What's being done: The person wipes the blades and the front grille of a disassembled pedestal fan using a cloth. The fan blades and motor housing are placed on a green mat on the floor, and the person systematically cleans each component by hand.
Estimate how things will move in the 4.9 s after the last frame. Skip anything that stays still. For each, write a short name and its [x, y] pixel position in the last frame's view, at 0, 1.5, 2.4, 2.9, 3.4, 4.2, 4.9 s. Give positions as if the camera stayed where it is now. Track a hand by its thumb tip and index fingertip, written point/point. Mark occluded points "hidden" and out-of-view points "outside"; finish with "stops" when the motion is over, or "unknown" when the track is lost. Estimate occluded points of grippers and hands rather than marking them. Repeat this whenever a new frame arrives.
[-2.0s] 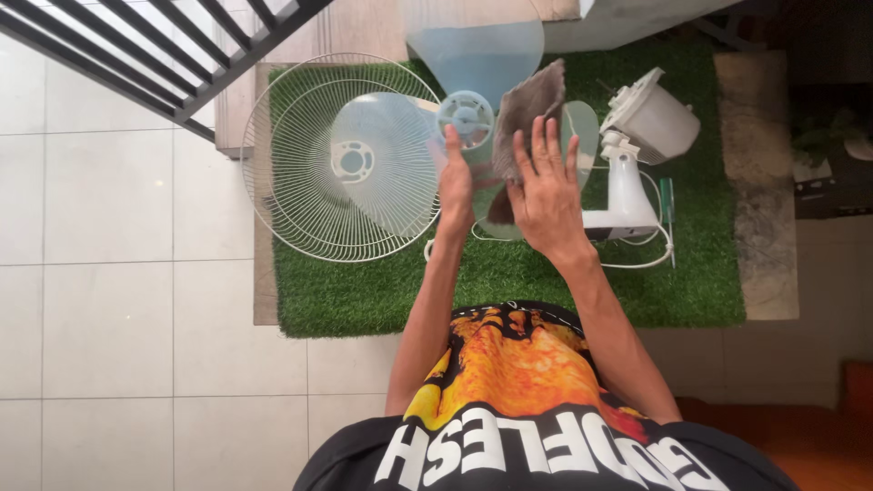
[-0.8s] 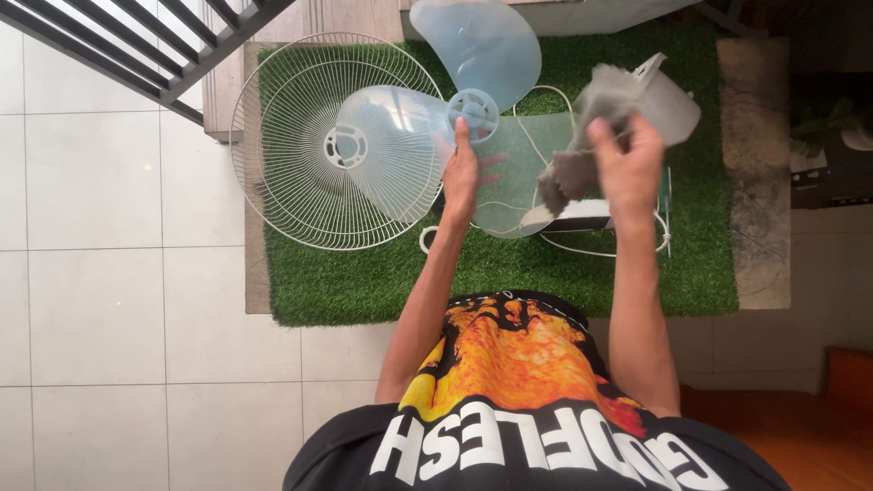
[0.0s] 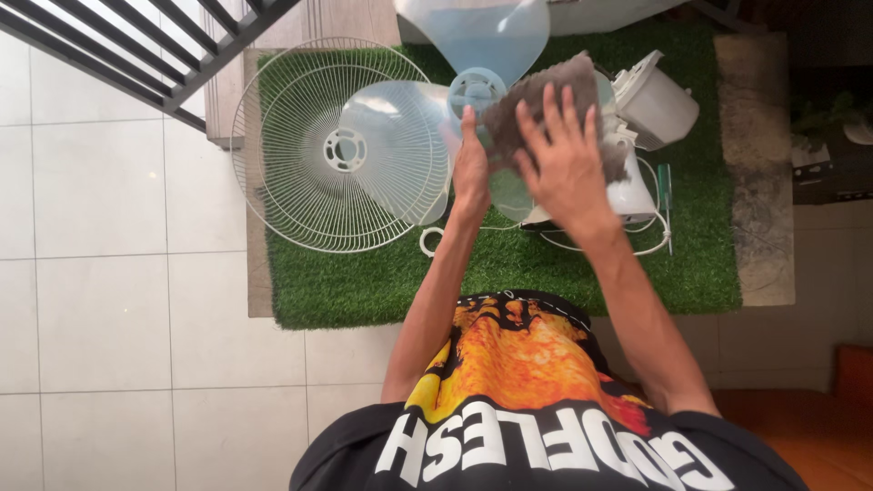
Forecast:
translucent blue fan blade assembly: [477, 97] [474, 100] [467, 91] [466, 93] [470, 76] [507, 65] [493, 66]
gray-brown cloth: [548, 117] [576, 91] [525, 119] [544, 157] [572, 145] [513, 134] [484, 163]
left hand: [464, 113]/[488, 110] [463, 120]/[491, 116] [458, 110]/[481, 105] [452, 112]/[483, 101] [453, 90]/[489, 87] [455, 134]/[491, 117] [448, 146]/[484, 121]
right hand: [512, 156]/[517, 103] [556, 78]/[594, 32] [511, 145]/[527, 100] [498, 167]/[511, 126] [567, 140]/[570, 123] [491, 146]/[507, 98] [482, 177]/[501, 131]

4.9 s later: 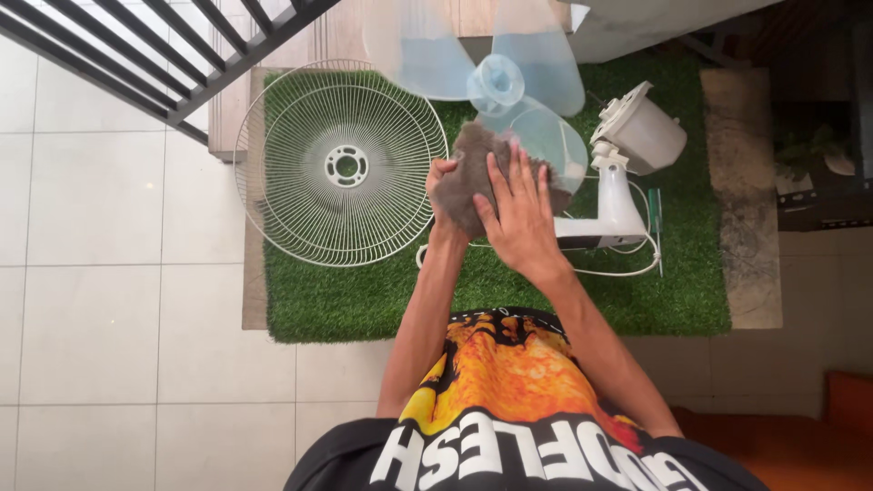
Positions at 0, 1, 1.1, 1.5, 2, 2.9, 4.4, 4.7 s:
translucent blue fan blade assembly: [496, 85] [498, 126] [492, 129] [503, 137] [508, 128] [514, 125] [527, 132] [523, 138]
gray-brown cloth: [487, 177] [547, 165] [592, 138] [515, 133] [528, 115] [542, 113] [599, 94] [601, 92]
left hand: [452, 160]/[487, 137] [481, 123]/[466, 113] [480, 129]/[472, 121] [482, 126]/[488, 129] [496, 129]/[492, 134] [495, 126]/[495, 132] [509, 127]/[511, 128] [509, 128]/[507, 133]
right hand: [485, 190]/[503, 147] [573, 160]/[565, 165] [596, 141]/[598, 137] [517, 171]/[509, 133] [524, 136]/[536, 104] [538, 111]/[547, 112] [568, 110]/[583, 101] [575, 117]/[578, 95]

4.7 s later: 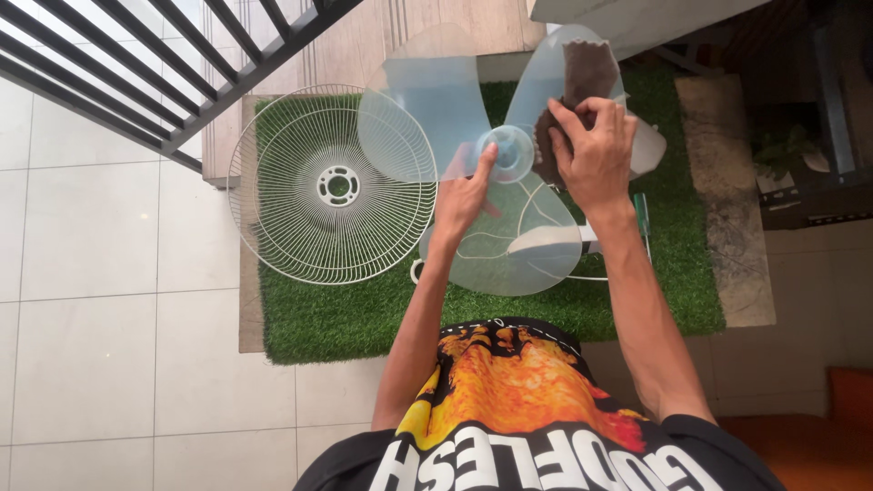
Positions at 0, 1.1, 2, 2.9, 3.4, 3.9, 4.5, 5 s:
translucent blue fan blade assembly: [506, 153] [512, 164] [504, 169] [495, 186] [507, 189] [486, 118] [534, 80] [544, 88]
gray-brown cloth: [578, 106] [564, 126] [589, 106] [554, 148] [575, 142] [613, 117] [507, 171] [499, 205]
left hand: [492, 144]/[491, 148] [495, 154]/[494, 168] [490, 163]/[490, 166] [481, 176]/[484, 182] [496, 172]/[496, 174] [464, 120]/[456, 145] [433, 119]/[481, 103] [448, 166]/[493, 140]
right hand: [555, 132]/[557, 110] [589, 100]/[615, 57] [564, 84]/[577, 31] [536, 161]/[527, 115] [550, 146]/[550, 112] [625, 96]/[617, 92] [509, 206]/[499, 158] [504, 218]/[501, 175]

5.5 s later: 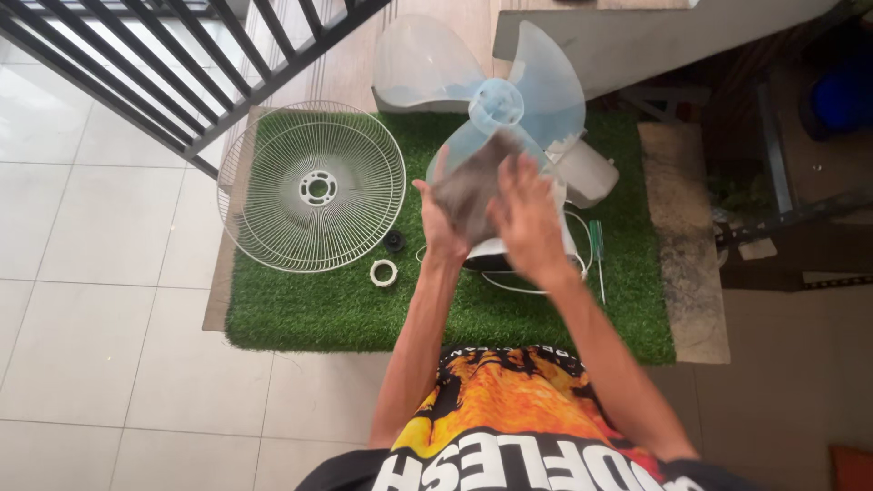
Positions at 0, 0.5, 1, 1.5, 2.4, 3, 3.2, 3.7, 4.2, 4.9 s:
translucent blue fan blade assembly: [496, 106] [540, 126] [546, 110] [526, 73] [484, 96] [473, 90] [475, 95] [464, 95] [462, 91] [466, 113]
gray-brown cloth: [480, 187] [544, 197] [551, 189] [562, 160] [579, 146] [547, 175] [575, 140] [543, 166] [524, 191] [576, 154]
left hand: [411, 178]/[446, 144] [433, 175]/[474, 157] [443, 159]/[476, 146] [458, 152]/[421, 144] [507, 109]/[507, 69] [494, 98]/[490, 64] [498, 100]/[496, 67] [487, 101]/[488, 70] [487, 93]/[484, 63] [487, 99]/[452, 83]
right hand: [492, 209]/[510, 165] [551, 159]/[537, 168] [558, 145]/[539, 155] [575, 156]/[559, 140] [621, 138]/[579, 126] [617, 140]/[561, 123] [608, 119]/[571, 100] [581, 137]/[547, 118] [570, 167]/[543, 148] [588, 130]/[570, 146]

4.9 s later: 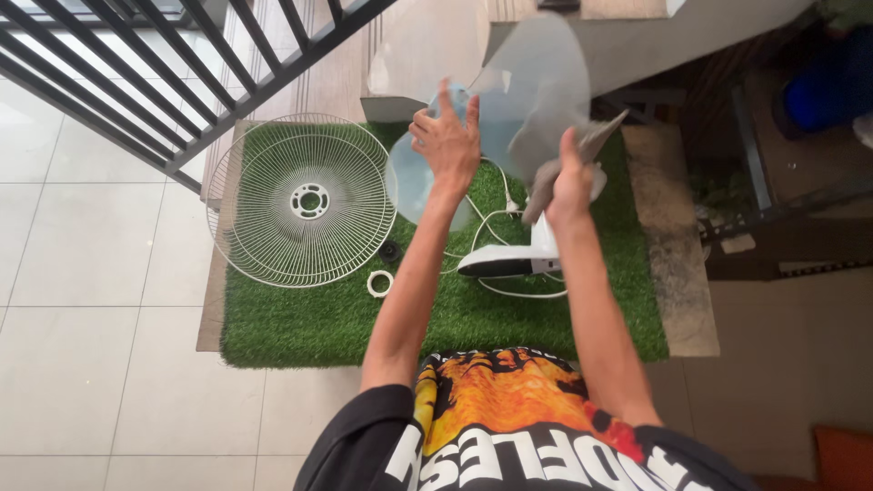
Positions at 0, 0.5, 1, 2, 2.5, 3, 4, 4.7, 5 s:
translucent blue fan blade assembly: [453, 115] [479, 155] [504, 174] [483, 158] [505, 157] [477, 135] [459, 126] [457, 127] [451, 123]
gray-brown cloth: [562, 153] [594, 134] [541, 109] [539, 169] [504, 171] [510, 196] [523, 183] [582, 146] [524, 210]
left hand: [473, 100]/[438, 85] [468, 150]/[471, 149] [495, 173]/[489, 150] [470, 153]/[473, 147] [459, 138]/[491, 145] [432, 128]/[466, 128] [424, 134]/[459, 127] [430, 137]/[458, 135] [431, 135]/[454, 134]
right hand: [573, 128]/[556, 145] [601, 107]/[591, 108] [532, 129]/[520, 94] [537, 171]/[527, 190] [489, 204]/[490, 169] [488, 229]/[486, 189] [489, 193]/[510, 152] [588, 131]/[561, 127] [579, 176]/[552, 164]

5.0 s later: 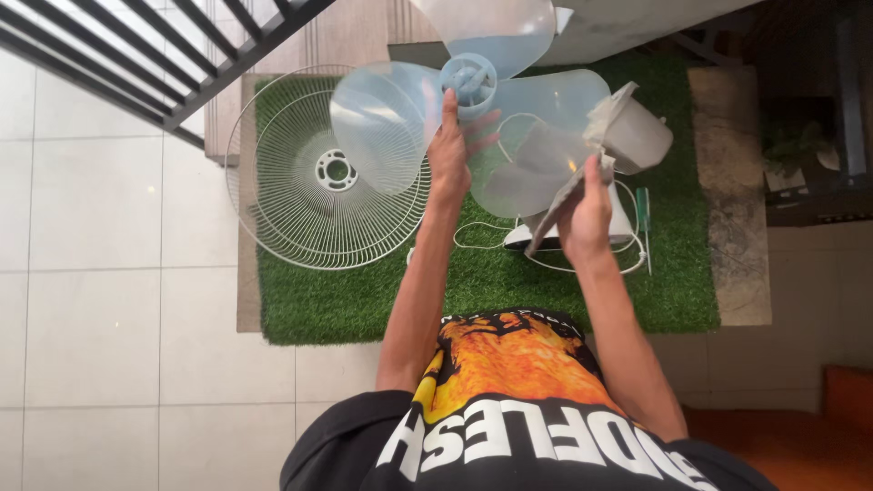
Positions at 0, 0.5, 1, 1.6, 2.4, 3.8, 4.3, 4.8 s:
translucent blue fan blade assembly: [468, 83] [508, 59] [535, 54] [500, 62] [533, 73] [498, 97] [498, 130] [519, 146]
gray-brown cloth: [548, 184] [634, 102] [505, 125] [563, 103] [550, 70] [543, 145] [525, 90] [559, 59]
left hand: [446, 99]/[470, 95] [501, 99]/[477, 89] [444, 113]/[490, 105] [424, 137]/[465, 115] [472, 138]/[491, 121] [504, 106]/[465, 82] [497, 133]/[483, 120] [512, 138]/[499, 132]
right hand: [613, 146]/[582, 131] [644, 72]/[626, 65] [477, 160]/[486, 142] [536, 128]/[547, 131] [534, 90]/[553, 53] [528, 149]/[532, 149] [550, 108]/[545, 65] [576, 95]/[591, 47]

